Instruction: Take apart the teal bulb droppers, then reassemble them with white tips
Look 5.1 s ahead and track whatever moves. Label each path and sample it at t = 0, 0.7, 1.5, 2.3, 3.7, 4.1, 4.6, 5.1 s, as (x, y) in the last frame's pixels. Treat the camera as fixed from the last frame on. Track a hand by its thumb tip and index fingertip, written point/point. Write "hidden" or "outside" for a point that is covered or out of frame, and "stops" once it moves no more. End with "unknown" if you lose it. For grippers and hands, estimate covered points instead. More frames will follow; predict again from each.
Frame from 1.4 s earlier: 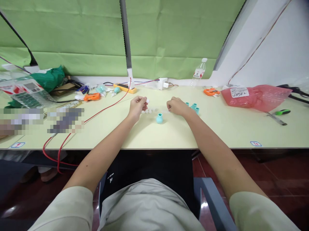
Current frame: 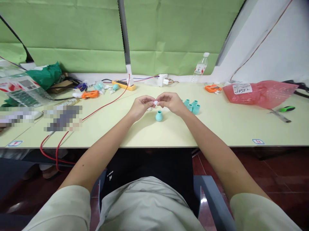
white dropper tip: (155, 103) (155, 104) (151, 99) (152, 99) (149, 115) (149, 115) (149, 114) (149, 102)
left hand: (157, 103)/(155, 102) (157, 104)/(154, 103) (152, 96)/(150, 96) (153, 99)/(150, 96) (145, 107)/(149, 106) (146, 105)/(150, 104) (147, 116)/(148, 116) (150, 104)/(150, 103)
right hand: (155, 105)/(158, 101) (154, 107)/(159, 103) (173, 104)/(170, 103) (168, 102)/(168, 100) (165, 109)/(163, 107) (168, 115)/(163, 115) (165, 107)/(161, 106) (155, 104)/(153, 101)

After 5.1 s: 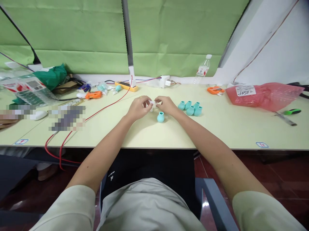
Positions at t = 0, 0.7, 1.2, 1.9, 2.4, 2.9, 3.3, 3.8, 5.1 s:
clear plastic collar: hidden hidden hidden hidden (166, 114) (164, 104) (159, 104) stops
left hand: (152, 105)/(152, 104) (157, 102)/(154, 103) (159, 105)/(156, 105) (160, 104)/(156, 106) (150, 95)/(145, 97) (153, 97)/(149, 98) (159, 100)/(155, 100) (159, 101)/(157, 100) (160, 102)/(158, 101)
right hand: (157, 105)/(155, 102) (160, 103)/(157, 102) (160, 104)/(159, 103) (159, 102)/(158, 104) (170, 117)/(167, 116) (165, 106)/(164, 106) (160, 104)/(161, 104) stops

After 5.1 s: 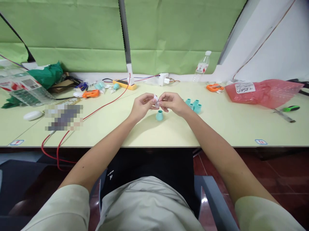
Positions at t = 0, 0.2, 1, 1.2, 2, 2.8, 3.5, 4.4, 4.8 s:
teal rubber bulb: (160, 116) (160, 116) (159, 115) (158, 115) (165, 106) (165, 107) (164, 106) (164, 107) (166, 109)
white dropper tip: (155, 99) (155, 99) (158, 102) (158, 103) (157, 104) (157, 107) (158, 105) (157, 105) (158, 102)
left hand: (158, 100)/(156, 99) (158, 101)/(157, 100) (160, 105)/(159, 104) (160, 106)/(158, 104) (160, 104)/(158, 105) (161, 109)/(159, 108) (161, 105)/(157, 107) (160, 107)/(160, 107) (161, 104)/(160, 102)
right hand: (157, 104)/(161, 103) (157, 104)/(161, 104) (160, 121)/(163, 117) (159, 119)/(163, 117) (162, 108)/(163, 108) (163, 109)/(163, 110) (162, 107)/(162, 108) (158, 114)/(162, 114) (157, 113)/(157, 112)

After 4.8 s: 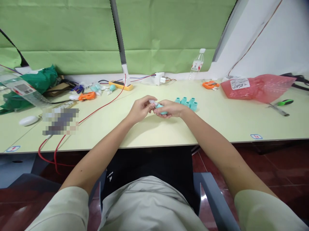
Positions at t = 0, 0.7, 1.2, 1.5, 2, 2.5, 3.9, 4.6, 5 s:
teal rubber bulb: (161, 109) (153, 86) (156, 93) stops
white dropper tip: (153, 103) (151, 76) (155, 85) stops
clear plastic collar: (156, 105) (151, 80) (155, 88) stops
left hand: (156, 104)/(156, 102) (153, 81)/(150, 76) (156, 89)/(154, 84) (149, 90)/(149, 89) (146, 104)/(147, 106) (151, 109)/(153, 108) (156, 103)/(157, 103) stops
right hand: (153, 114)/(153, 112) (161, 94)/(165, 95) (163, 104)/(165, 106) (169, 94)/(169, 96) (170, 108)/(167, 108) (167, 110)/(167, 110) (153, 103)/(157, 101) (157, 106)/(160, 104) (156, 103)/(159, 103)

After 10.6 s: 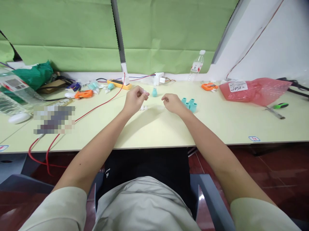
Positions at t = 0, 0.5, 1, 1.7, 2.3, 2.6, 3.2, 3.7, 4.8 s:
translucent plastic collar: (145, 94) (146, 96) (157, 114) (157, 115) (157, 115) (157, 115) (157, 115) (157, 115) (159, 105)
white dropper tip: hidden hidden hidden (146, 106) (152, 97) (154, 98) (156, 102) (155, 99) (155, 104)
left hand: (150, 93)/(144, 95) (151, 99)/(143, 88) (156, 117)/(159, 116) (145, 108)/(149, 106) (154, 98)/(151, 95) (156, 99)/(154, 97) (159, 104)/(156, 102) (157, 100)/(155, 99) (156, 104)/(155, 105)
right hand: (166, 102)/(162, 102) (165, 107)/(162, 105) (167, 104)/(162, 102) (159, 101)/(159, 97) (156, 96)/(161, 93) (155, 98)/(159, 96) (156, 103)/(159, 100) (155, 99)/(159, 98) (157, 107)/(160, 110)

